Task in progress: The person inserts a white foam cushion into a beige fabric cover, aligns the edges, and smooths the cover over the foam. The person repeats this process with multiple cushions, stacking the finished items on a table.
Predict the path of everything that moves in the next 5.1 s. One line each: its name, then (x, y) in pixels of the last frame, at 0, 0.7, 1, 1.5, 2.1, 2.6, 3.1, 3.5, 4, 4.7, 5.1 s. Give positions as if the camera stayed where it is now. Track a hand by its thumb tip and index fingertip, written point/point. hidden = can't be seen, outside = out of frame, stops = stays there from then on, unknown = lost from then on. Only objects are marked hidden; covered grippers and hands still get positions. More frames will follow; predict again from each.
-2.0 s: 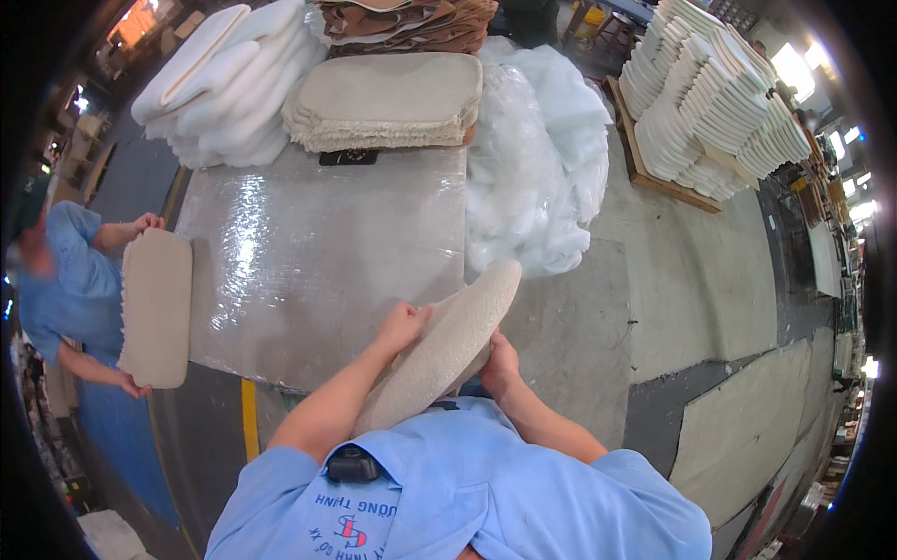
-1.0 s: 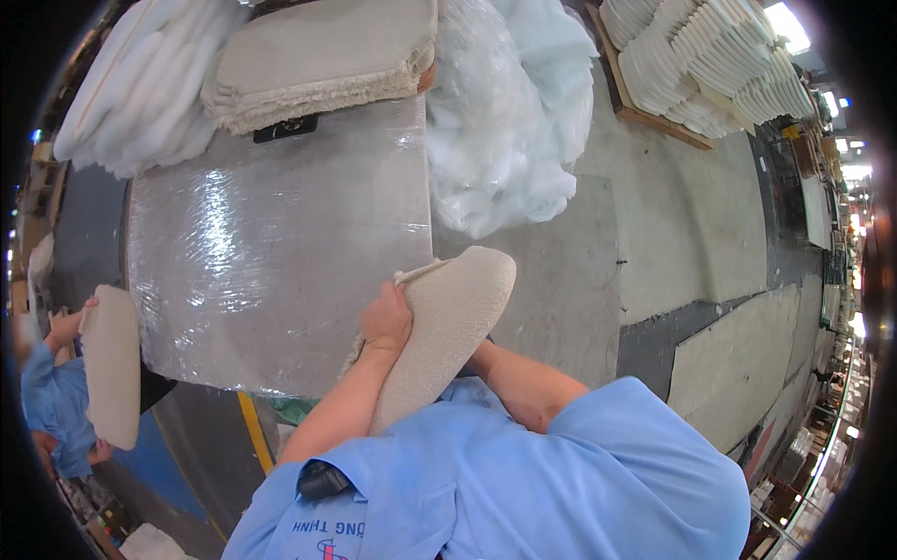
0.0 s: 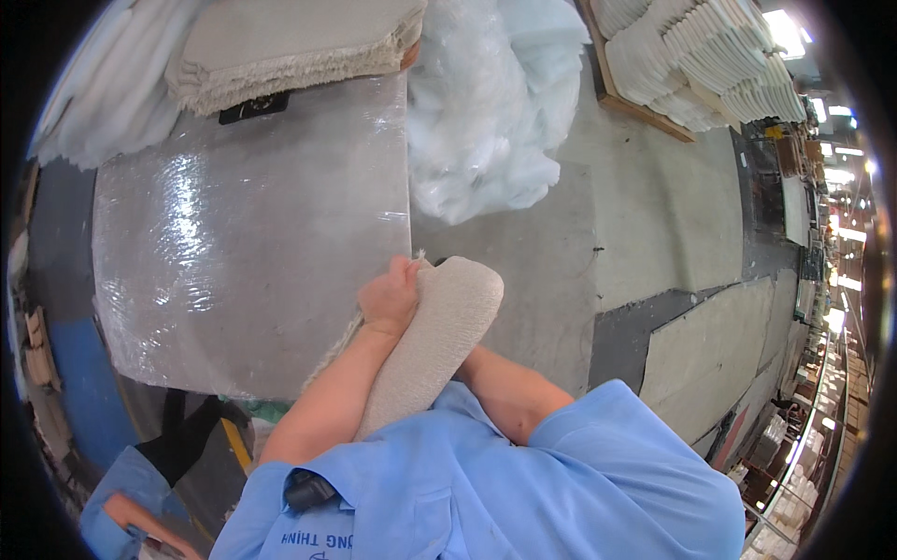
foam cushion in beige fabric cover: (432, 340) (419, 345) (415, 341) (412, 341) (392, 373) (425, 374) (397, 354) (378, 351) (374, 372) (381, 367) (386, 381)
left hand: (416, 262)/(406, 267) (380, 308)/(365, 322) (377, 311)/(360, 317) (358, 331)/(344, 334) (333, 435)/(322, 427) (334, 400)/(327, 412) (303, 409)/(316, 404) (286, 411)/(299, 399) (293, 414)/(286, 396) (335, 316)/(329, 312) (324, 336)/(319, 337)
right hand: (440, 274)/(422, 270) (447, 273)/(426, 271) (450, 270)/(428, 269) (457, 268)/(431, 269) (455, 279)/(464, 270) (441, 282)/(476, 266) (434, 210)/(431, 228) (446, 228)/(429, 253) (424, 294)/(422, 292) (382, 296)/(388, 287) (367, 290)/(379, 288)

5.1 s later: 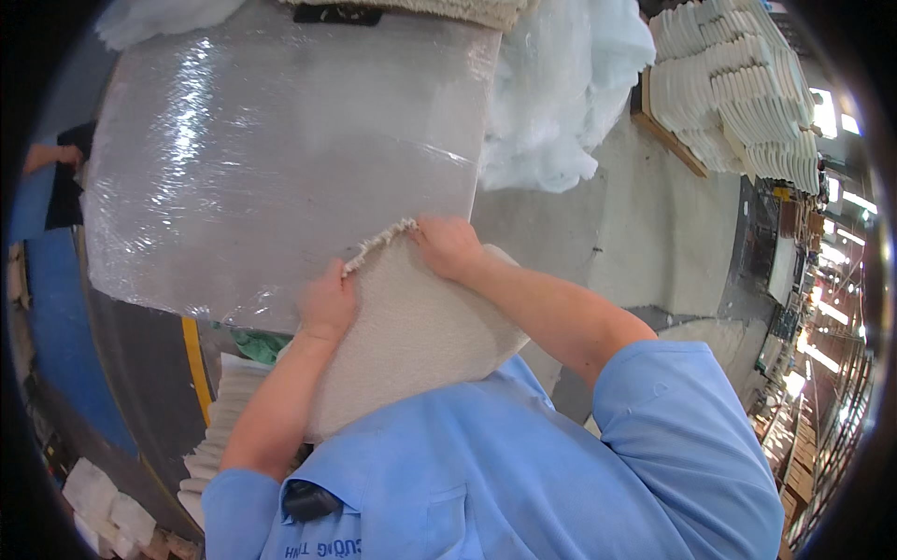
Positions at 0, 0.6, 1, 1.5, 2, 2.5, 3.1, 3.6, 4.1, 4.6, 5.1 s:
foam cushion in beige fabric cover: (409, 330) (409, 327) (417, 338) (412, 326) (418, 333) (375, 305) (361, 294) (363, 302) (385, 311) (372, 323) (429, 263)
left hand: (350, 272)/(342, 272) (333, 306)/(321, 313) (319, 299)/(312, 298) (297, 377)/(273, 361) (308, 353)/(291, 349) (290, 322)/(294, 333) (273, 323)/(276, 334) (286, 323)/(294, 330) (270, 326)/(298, 322) (266, 318)/(278, 315) (281, 242)/(315, 223)
right hand: (410, 231)/(420, 233) (443, 239)/(436, 236) (444, 241)/(438, 237) (489, 249)/(505, 233) (464, 274)/(487, 270) (482, 220)/(458, 235) (503, 263)/(478, 257) (491, 222)/(470, 226) (532, 223)/(496, 233) (494, 309)/(482, 280) (504, 312)/(520, 246)

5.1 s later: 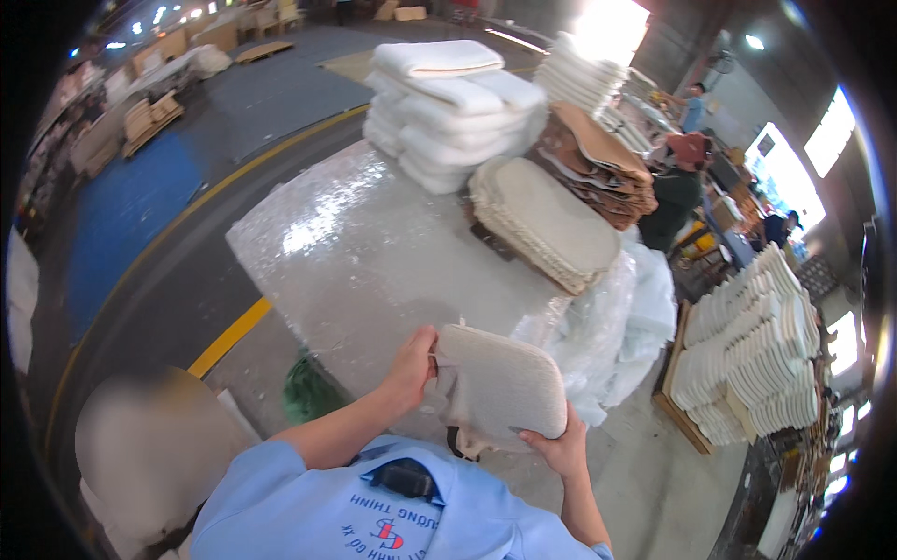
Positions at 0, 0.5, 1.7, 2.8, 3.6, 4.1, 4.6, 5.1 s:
foam cushion in beige fabric cover: (496, 388) (585, 374) (484, 361) (518, 354) (470, 360) (435, 347) (454, 333) (449, 341)
left hand: (431, 332)/(448, 339) (501, 407)/(514, 384) (511, 318)/(514, 302) (532, 304)/(534, 303) (368, 383)/(387, 383) (360, 264)/(391, 268) (470, 235)/(482, 262) (482, 255)/(492, 260)
right hand: (522, 435)/(545, 401) (611, 410)/(609, 368) (543, 294)/(538, 285) (544, 306)/(540, 308) (553, 288)/(550, 288) (546, 393)/(545, 396) (455, 442)/(449, 443) (494, 277)/(483, 283)

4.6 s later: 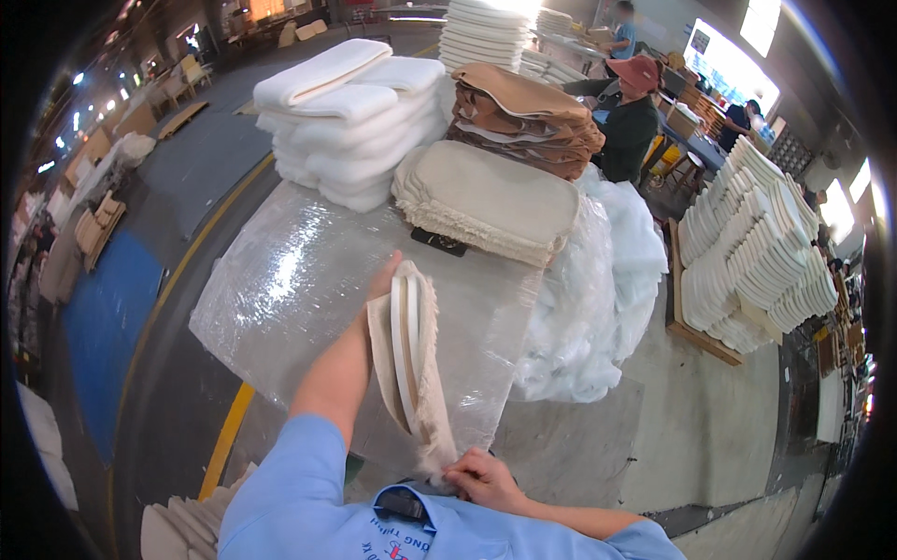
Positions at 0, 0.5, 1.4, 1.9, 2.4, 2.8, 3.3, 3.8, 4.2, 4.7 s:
foam cushion in beige fabric cover: (413, 364) (416, 369) (432, 345) (436, 339) (422, 335) (419, 342) (415, 328) (410, 354) (411, 365) (398, 365)
left hand: (400, 250)/(423, 274) (421, 266)/(435, 266) (423, 278)/(429, 282) (420, 283)/(425, 289) (404, 289)/(410, 299) (399, 291)/(406, 299) (398, 295)/(406, 302) (363, 297)/(375, 293) (408, 362)/(398, 343) (396, 361)/(383, 337)
right hand: (451, 474)/(446, 476) (441, 286)/(434, 294) (422, 298)/(435, 300) (451, 262)/(441, 272) (407, 277)/(408, 287) (428, 262)/(398, 294) (413, 271)/(403, 281) (403, 274)/(403, 277) (394, 279)/(401, 268) (411, 270)/(404, 264)

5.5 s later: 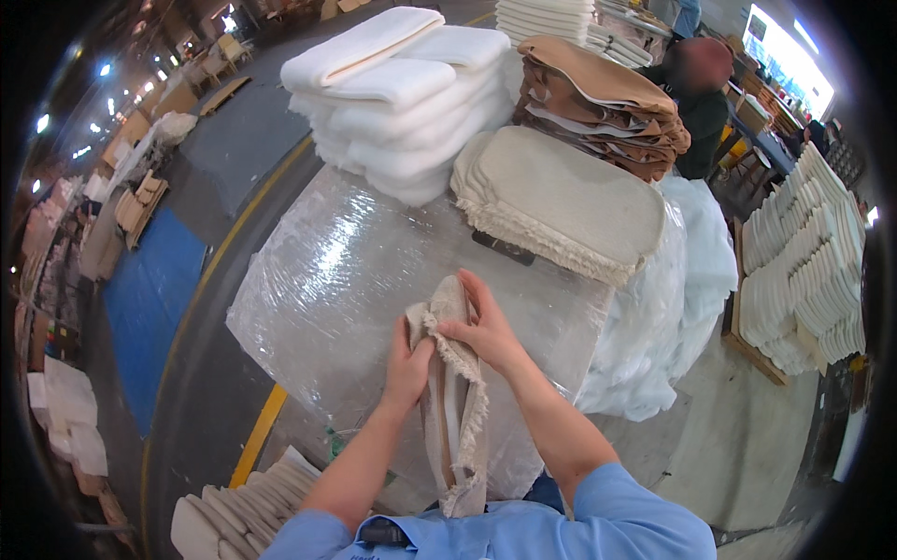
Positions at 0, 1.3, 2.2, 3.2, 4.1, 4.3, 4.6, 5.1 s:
foam cushion in beige fabric cover: (454, 395) (463, 375) (462, 389) (400, 460) (468, 556) (472, 542) (484, 525) (498, 532)
left hand: (432, 340)/(426, 312) (450, 291)/(453, 288) (439, 302)/(447, 301) (273, 373)/(348, 375) (451, 399)/(494, 348) (426, 403)/(468, 378) (431, 469)/(455, 416) (488, 469)/(503, 422)
right hand: (437, 326)/(461, 273) (476, 307)/(478, 299) (500, 240)/(470, 266) (417, 524)/(443, 455) (523, 542)/(474, 345) (557, 485)/(510, 348) (522, 425)/(497, 429) (522, 455)/(513, 459)

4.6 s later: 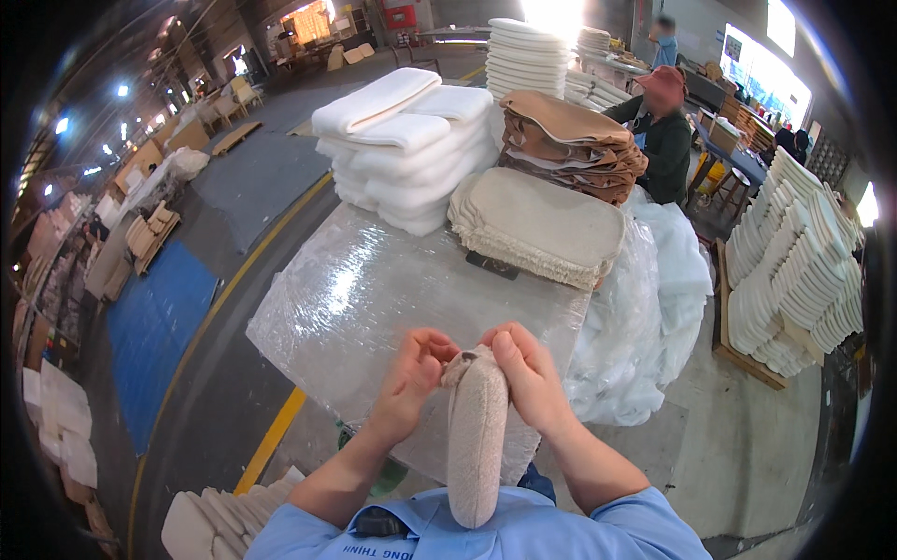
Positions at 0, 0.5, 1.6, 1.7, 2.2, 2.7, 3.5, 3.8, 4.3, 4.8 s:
foam cushion in beige fabric cover: (476, 434) (489, 444) (465, 405) (470, 392) (441, 356) (385, 360) (474, 437) (478, 443) (481, 453) (479, 442)
left hand: (433, 363)/(451, 338) (477, 380)/(487, 348) (462, 311)/(470, 316) (478, 313)/(485, 309) (403, 258)/(408, 264) (291, 326)/(301, 322) (360, 432)/(380, 444) (402, 429)/(398, 423) (459, 396)/(451, 401) (451, 395)/(442, 395)
right hand: (498, 335)/(483, 354) (499, 355)/(495, 371) (481, 311)/(480, 332) (476, 302)/(468, 309) (503, 299)/(481, 296) (470, 393)/(480, 366) (580, 379)/(543, 386) (543, 382)/(545, 394) (511, 385)/(518, 388) (511, 372)/(516, 375)

